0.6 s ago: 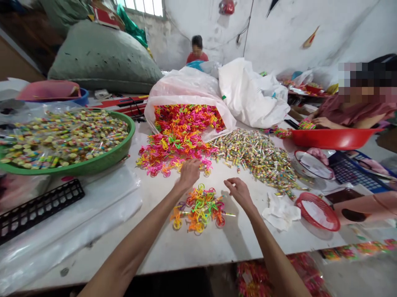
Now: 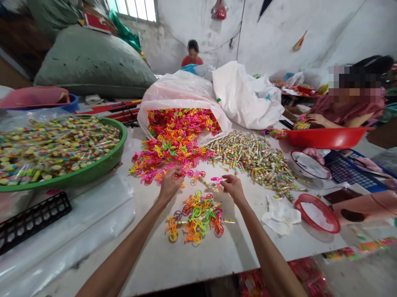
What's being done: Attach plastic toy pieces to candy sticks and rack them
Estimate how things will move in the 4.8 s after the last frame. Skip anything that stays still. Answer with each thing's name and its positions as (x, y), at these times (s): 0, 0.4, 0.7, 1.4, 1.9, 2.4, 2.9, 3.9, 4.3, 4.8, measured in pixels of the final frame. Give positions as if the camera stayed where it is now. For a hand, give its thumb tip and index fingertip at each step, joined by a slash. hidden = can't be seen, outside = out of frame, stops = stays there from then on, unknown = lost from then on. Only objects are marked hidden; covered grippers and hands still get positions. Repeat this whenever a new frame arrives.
pink one-wheeled plastic toy piece: (179, 173) (175, 185) (173, 197) (139, 215) (111, 230) stops
yellow plastic toy bicycle: hidden hidden hidden hidden hidden hidden (180, 218) (189, 229) stops
wrapped candy stick: hidden (226, 168) (225, 172) (218, 212) (210, 220) (206, 236) (198, 214) (198, 222) (200, 224) (198, 228)
left hand: (183, 177)/(182, 177) (172, 183)/(172, 183) (173, 196)/(172, 197) (146, 197)/(150, 188) (170, 172)/(171, 170) (172, 175)/(174, 174) (180, 220)/(182, 218) (188, 230)/(191, 224) (191, 227)/(192, 225) (194, 225)/(193, 223)
right hand: (220, 181)/(220, 178) (229, 173)/(227, 171) (225, 174)/(224, 172) (217, 210)/(218, 209) (204, 224)/(207, 223) (202, 230)/(204, 227) (191, 216)/(199, 212) (195, 221)/(196, 226) (198, 221)/(199, 230) (198, 225)/(198, 231)

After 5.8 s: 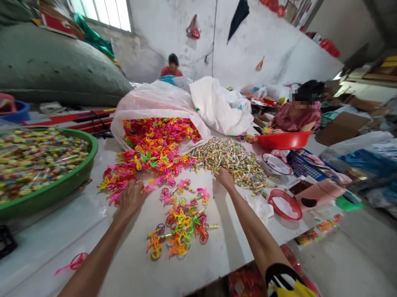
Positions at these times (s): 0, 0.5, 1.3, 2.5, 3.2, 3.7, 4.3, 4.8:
pink toy bicycle with yellow wheels: hidden (168, 217) (167, 241) (175, 213) (181, 219) (176, 202) hidden hidden
wrapped candy stick: hidden (184, 209) (177, 236) (184, 211) (189, 217) hidden hidden hidden
pink plastic toy bicycle: hidden hidden hidden hidden hidden hidden (155, 183) (153, 223)
wrapped candy stick: hidden hidden hidden hidden hidden hidden (200, 176) (161, 221)
left hand: (148, 191)/(146, 191) (166, 224)/(165, 221) (166, 245)/(167, 236) (177, 213)/(179, 207) (184, 220)/(187, 214) (173, 188)/(174, 185) (153, 190)/(154, 182) (151, 226)/(146, 223)
right hand: (218, 175)/(217, 173) (189, 201)/(190, 200) (179, 234)/(178, 231) (186, 203)/(185, 208) (190, 212)/(188, 219) (198, 174)/(198, 178) (202, 177)/(202, 178) (161, 221)/(160, 221)

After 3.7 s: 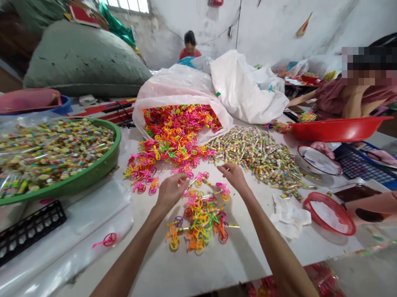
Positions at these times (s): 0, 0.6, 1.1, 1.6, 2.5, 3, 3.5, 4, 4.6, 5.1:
pink plastic toy bicycle: hidden (172, 174) (169, 219) (165, 232) (171, 239) (177, 236) (180, 263) hidden hidden hidden
wrapped candy stick: hidden (219, 170) (177, 218) (174, 233) (179, 236) (182, 241) (189, 256) hidden hidden hidden
pink toy bicycle with yellow and green wheels: hidden hidden hidden hidden hidden hidden hidden (153, 239) (166, 222) (180, 233)
wrapped candy stick: hidden hidden hidden hidden hidden hidden hidden hidden (219, 168) (197, 234)
left hand: (190, 182)/(192, 178) (170, 181)/(171, 173) (168, 222)/(163, 218) (162, 238)/(159, 223) (168, 239)/(171, 219) (172, 247)/(178, 228) (154, 252)/(166, 244) (157, 229)/(162, 222) (169, 223)/(166, 220) (182, 232)/(179, 226)
right hand: (217, 168)/(217, 172) (222, 172)/(221, 172) (178, 219)/(177, 217) (175, 232)/(173, 233) (180, 235)/(183, 235) (185, 237)/(184, 237) (191, 254)/(189, 252) (205, 212)/(204, 210) (226, 169)/(225, 170) (202, 231)/(200, 234)

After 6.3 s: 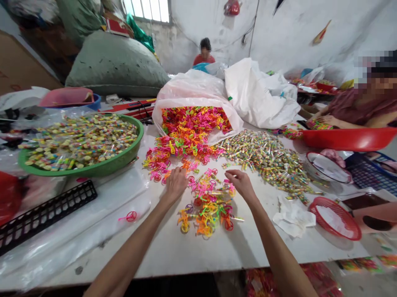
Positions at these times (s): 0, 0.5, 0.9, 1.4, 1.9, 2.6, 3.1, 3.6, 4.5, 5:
orange plastic toy bicycle: hidden (174, 177) (171, 193) (163, 204) (155, 215) (188, 224) (189, 227) (188, 228) (183, 219) hidden
wrapped candy stick: hidden hidden (239, 174) (211, 242) (205, 234) (197, 224) (198, 228) (196, 229) hidden hidden
pink toy bicycle with green wheels: hidden hidden hidden hidden hidden hidden hidden hidden (175, 202) (185, 225)
wrapped candy stick: hidden hidden hidden (222, 238) (216, 230) (209, 220) (211, 219) (209, 223) (196, 218) (192, 222)
left hand: (187, 179)/(188, 173) (176, 180)/(176, 175) (172, 193)/(171, 190) (167, 201)/(173, 199) (154, 205)/(158, 210) (189, 226)/(189, 215) (191, 229)/(191, 219) (193, 232)/(193, 223) (177, 203)/(173, 201) (185, 222)/(178, 216)
right hand: (226, 175)/(224, 173) (228, 169)/(229, 167) (237, 172)/(236, 169) (212, 239)/(210, 234) (205, 215)/(204, 212) (198, 225)/(199, 221) (200, 224)/(202, 225) (198, 223)/(200, 227) (196, 219)/(194, 215) (196, 221)/(194, 220)

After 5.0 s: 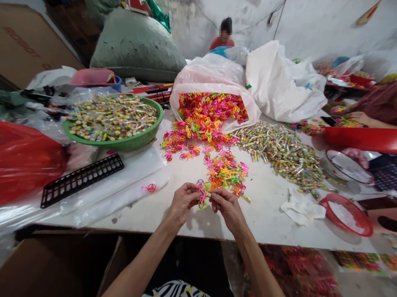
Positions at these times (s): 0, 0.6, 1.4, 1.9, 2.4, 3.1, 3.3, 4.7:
orange toy bicycle with pink wheels: hidden hidden hidden (195, 164) (202, 179) (217, 194) (218, 197) (202, 190)
wrapped candy stick: hidden hidden hidden hidden (258, 163) (226, 191) (227, 195) (214, 190)
wrapped candy stick: hidden hidden hidden hidden hidden (241, 191) (243, 194) (229, 192)
left hand: (203, 193)/(197, 189) (204, 194)/(200, 187) (188, 156)/(192, 156) (194, 165)/(194, 163) (202, 180)/(203, 177) (219, 193)/(218, 189) (220, 196)/(219, 192) (203, 189)/(205, 187)
right hand: (214, 194)/(211, 194) (213, 197)/(212, 193) (238, 179)/(235, 176) (256, 155)/(258, 152) (257, 159)/(255, 160) (228, 192)/(230, 192) (229, 196)/(231, 194) (217, 190)/(216, 190)

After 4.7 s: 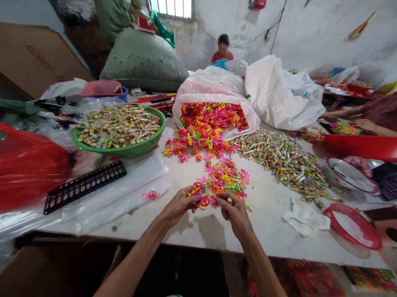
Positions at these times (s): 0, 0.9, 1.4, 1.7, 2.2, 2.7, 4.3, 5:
orange toy bicycle with pink wheels: (202, 198) (214, 211) hidden hidden hidden hidden hidden hidden
wrapped candy stick: (215, 198) (220, 210) hidden hidden hidden hidden hidden hidden
wrapped candy stick: (230, 200) (234, 209) (254, 186) (250, 203) (237, 201) (218, 202) hidden hidden
orange toy bicycle with red wheels: hidden hidden hidden hidden (197, 166) (210, 202) hidden hidden
pink toy bicycle with a green wheel: hidden hidden hidden hidden hidden hidden (198, 154) (207, 185)
left hand: (203, 196)/(205, 194) (217, 210)/(214, 210) (205, 164)/(207, 163) (197, 155)/(201, 158) (198, 170)/(197, 161) (212, 202)/(213, 197) (202, 157)/(197, 157) (209, 188)/(209, 187)
right hand: (217, 198)/(216, 197) (222, 207)/(221, 212) (246, 182)/(244, 178) (253, 203)/(251, 193) (233, 199)/(233, 199) (220, 199)/(219, 199) (292, 172)/(295, 173) (281, 175)/(279, 175)

